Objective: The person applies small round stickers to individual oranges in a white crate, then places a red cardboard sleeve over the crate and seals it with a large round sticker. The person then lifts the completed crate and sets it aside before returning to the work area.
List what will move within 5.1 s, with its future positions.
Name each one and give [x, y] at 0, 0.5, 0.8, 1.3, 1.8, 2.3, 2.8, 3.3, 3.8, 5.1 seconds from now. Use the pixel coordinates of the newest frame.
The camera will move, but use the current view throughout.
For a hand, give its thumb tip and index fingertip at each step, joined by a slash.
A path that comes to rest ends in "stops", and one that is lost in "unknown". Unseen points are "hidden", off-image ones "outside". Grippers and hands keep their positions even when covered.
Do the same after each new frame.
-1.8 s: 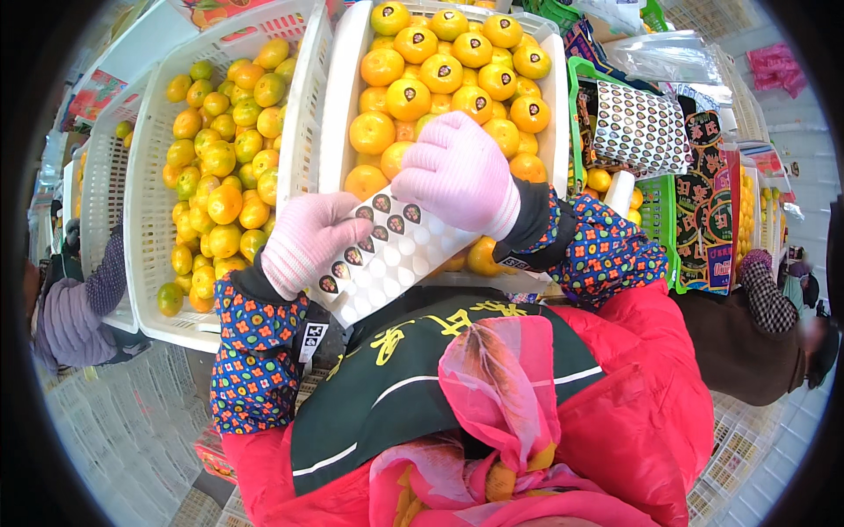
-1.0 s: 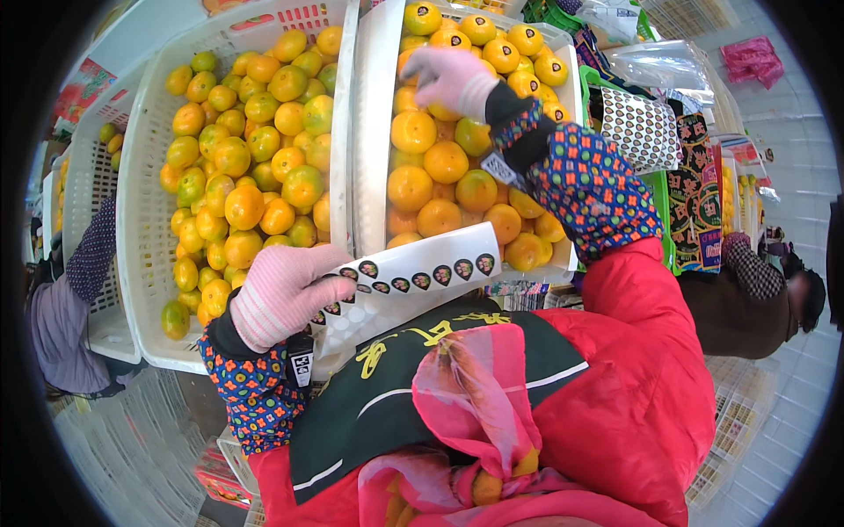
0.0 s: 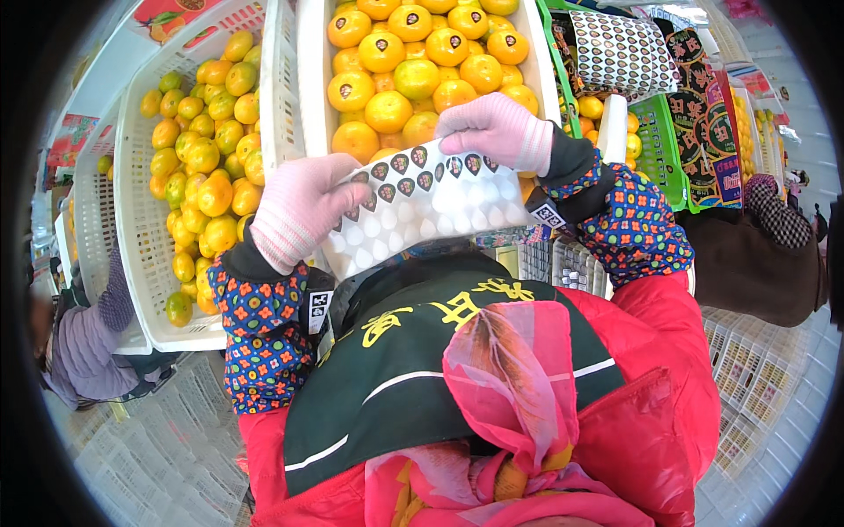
white sheet of small stickers: [422, 200] [441, 207] [444, 214] [442, 223] [435, 189] [441, 186] [435, 191] [439, 166] [446, 139] [422, 162]
small dark sticker: hidden hidden [497, 67] [414, 69] [422, 74] stops
left hand: [363, 195]/[359, 185] [407, 181]/[405, 188] [397, 202]/[391, 201] [397, 209]/[391, 204] [402, 184]/[404, 164] [388, 152]/[391, 158] [382, 148]/[390, 151] [391, 147]/[389, 117] [378, 159]/[369, 135] [369, 138]/[370, 118]
right hand: [442, 150]/[441, 147] [449, 163]/[446, 152] [495, 69]/[494, 64] [422, 72]/[411, 52] [436, 165]/[422, 144] [426, 149]/[423, 134] [428, 154]/[420, 144] [455, 141]/[442, 105] [461, 109]/[452, 90] [411, 119]/[404, 112]

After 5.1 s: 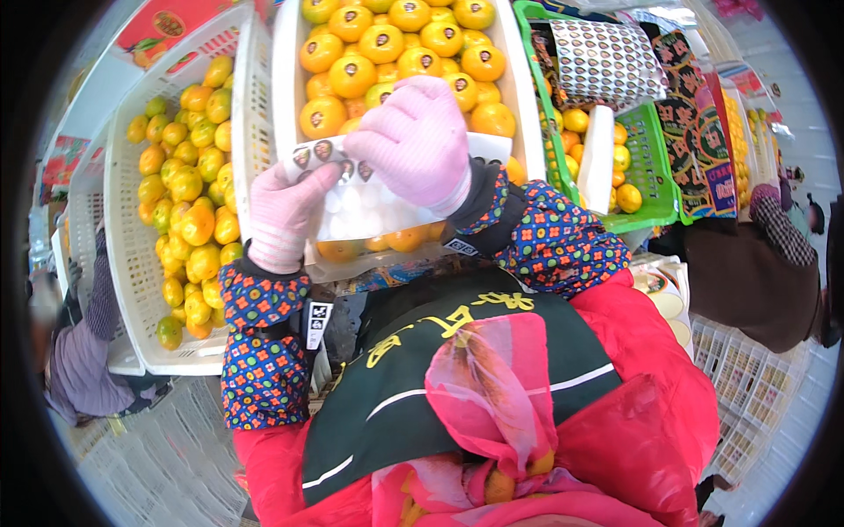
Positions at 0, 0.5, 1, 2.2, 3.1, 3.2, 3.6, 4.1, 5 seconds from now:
white sheet of small stickers: [382, 195] [383, 235] [386, 242] [367, 237] [362, 246] [363, 239] [389, 217] [425, 235] [402, 257]
left hand: [332, 172]/[333, 150] [326, 215]/[332, 195] [334, 221]/[341, 203] [356, 205]/[362, 187] [328, 231]/[339, 208] [328, 226]/[337, 203] [331, 201]/[337, 180] [347, 200]/[364, 188] [388, 233]/[386, 212]
right hand: [369, 153]/[358, 148] [501, 115]/[506, 111] [491, 133]/[490, 108] [347, 187]/[346, 184] [404, 152]/[397, 130] [413, 137]/[408, 115] [500, 212]/[493, 170] [510, 253]/[527, 217] [442, 222]/[454, 209]

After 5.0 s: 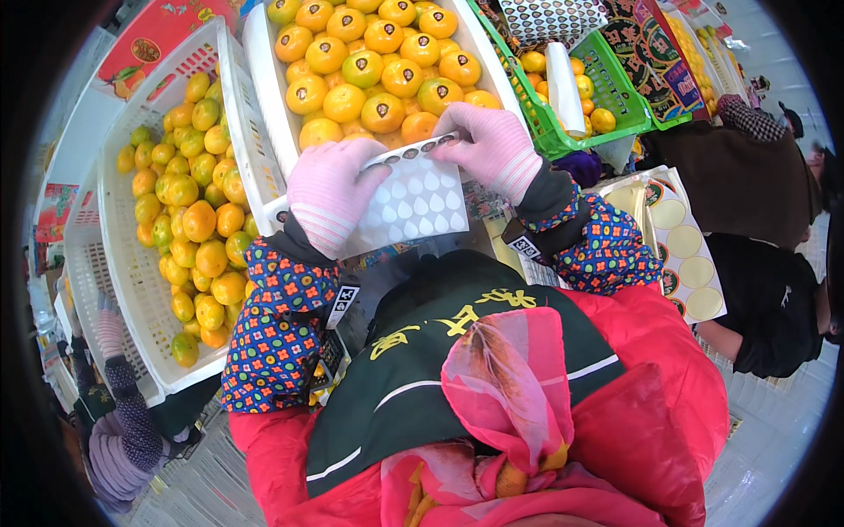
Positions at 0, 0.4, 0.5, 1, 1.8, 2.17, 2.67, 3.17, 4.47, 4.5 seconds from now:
white sheet of small stickers: [402, 195] [410, 214] [412, 217] [417, 238] [410, 249] [411, 248] [409, 231] [414, 228] [396, 256] [396, 255]
left hand: [384, 172]/[378, 153] [378, 176]/[369, 177] [377, 179]/[367, 180] [390, 193]/[384, 202] [391, 212]/[378, 215] [394, 210]/[380, 212] [387, 199]/[378, 197] [373, 199]/[368, 194] [372, 228]/[361, 221] [371, 227]/[361, 221]
right hand: [433, 152]/[442, 141] [431, 149]/[432, 134] [419, 164]/[417, 147] [435, 182]/[423, 174] [479, 134]/[474, 114] [458, 135]/[447, 117] [419, 166]/[405, 136] [426, 180]/[422, 168] [369, 154]/[361, 141] [362, 154]/[352, 143]

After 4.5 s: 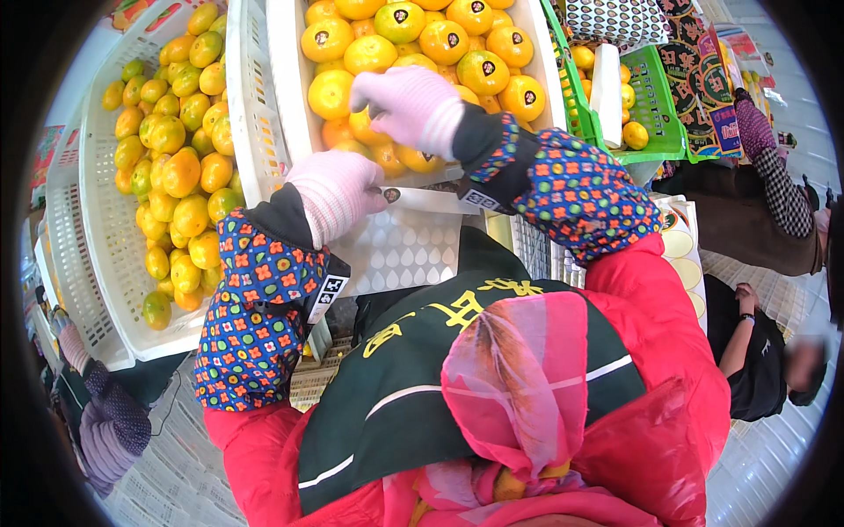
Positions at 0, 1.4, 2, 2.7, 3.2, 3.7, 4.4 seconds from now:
white sheet of small stickers: [400, 240] [407, 207] [412, 229] [416, 212] [416, 231] [412, 273] [433, 246]
left hand: [376, 204]/[365, 194] [362, 166]/[357, 163] [379, 206]/[358, 199] [369, 183]/[364, 174] [386, 197]/[377, 193] [373, 286]/[362, 281] [381, 271]/[368, 229]
right hand: [379, 117]/[371, 103] [419, 111]/[415, 102] [350, 73]/[338, 60] [417, 174]/[407, 152] [439, 185]/[440, 179] [355, 163]/[361, 157] [493, 230]/[494, 210]

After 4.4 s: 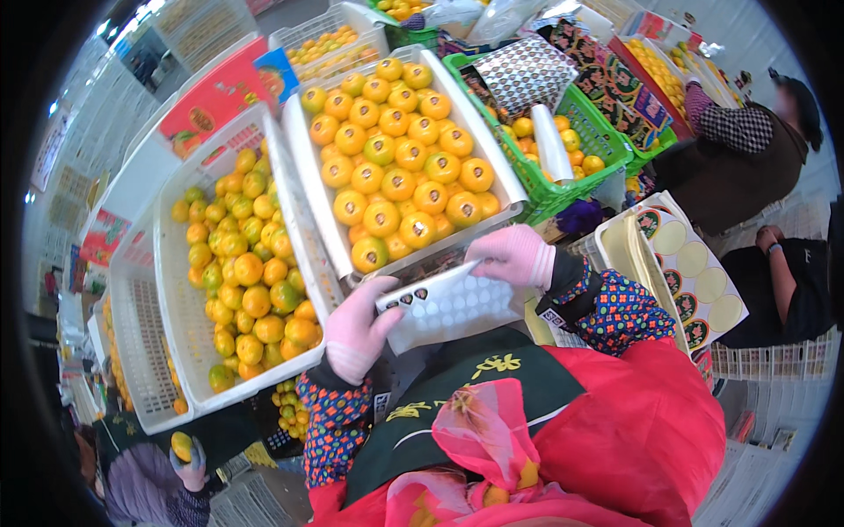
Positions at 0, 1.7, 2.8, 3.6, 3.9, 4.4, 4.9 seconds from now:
white sheet of small stickers: [446, 306] [515, 107] stops
white crate of oranges with red cardboard flaps: [398, 161] [398, 175] [405, 161] [410, 161] [413, 162] [411, 153] [392, 183]
left hand: [398, 314]/[385, 287] [368, 314]/[360, 304] [368, 154]/[345, 128] [357, 83]/[348, 78] [351, 76]/[343, 83] [331, 82]/[324, 90] [334, 87]/[324, 92]
right hand: [478, 271]/[474, 257] [510, 159]/[496, 152] [489, 156]/[488, 134] [518, 241]/[519, 237] [513, 247]/[514, 229] [514, 243]/[502, 232] [525, 217]/[494, 164]

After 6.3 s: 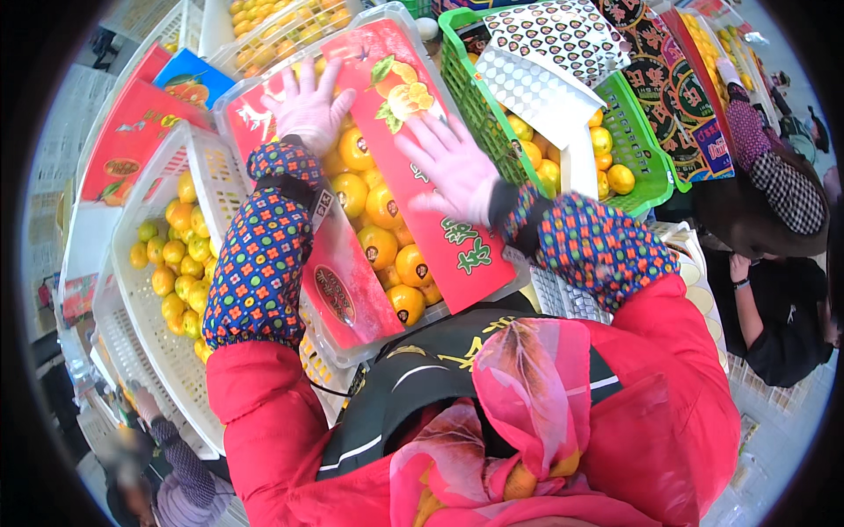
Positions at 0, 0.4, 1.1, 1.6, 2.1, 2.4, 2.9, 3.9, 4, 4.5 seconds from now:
sheet of large round stickers: [692, 283] [692, 283] [692, 283] [685, 312] [693, 310] [723, 342] [725, 346] [705, 325] stops
large round green and red sticker: hidden hidden [694, 378] [684, 366] [687, 369] [702, 383] [700, 366] [691, 306] [692, 297] [661, 314]
left hand: [353, 95]/[337, 62] [343, 95]/[329, 64] [333, 84]/[318, 54] [277, 21]/outside [687, 307]/[696, 292] [686, 376]/[683, 365] [685, 365]/[678, 362] [637, 263]/[648, 253] [622, 270]/[640, 264] [605, 319]/[634, 289]
right hand: [416, 202]/[403, 138] [443, 261]/[433, 188] [440, 264]/[443, 202] [702, 359]/[708, 363] [699, 360]/[699, 357] [714, 362]/[712, 351] [707, 355]/[703, 345] [735, 351]/[735, 333] stops

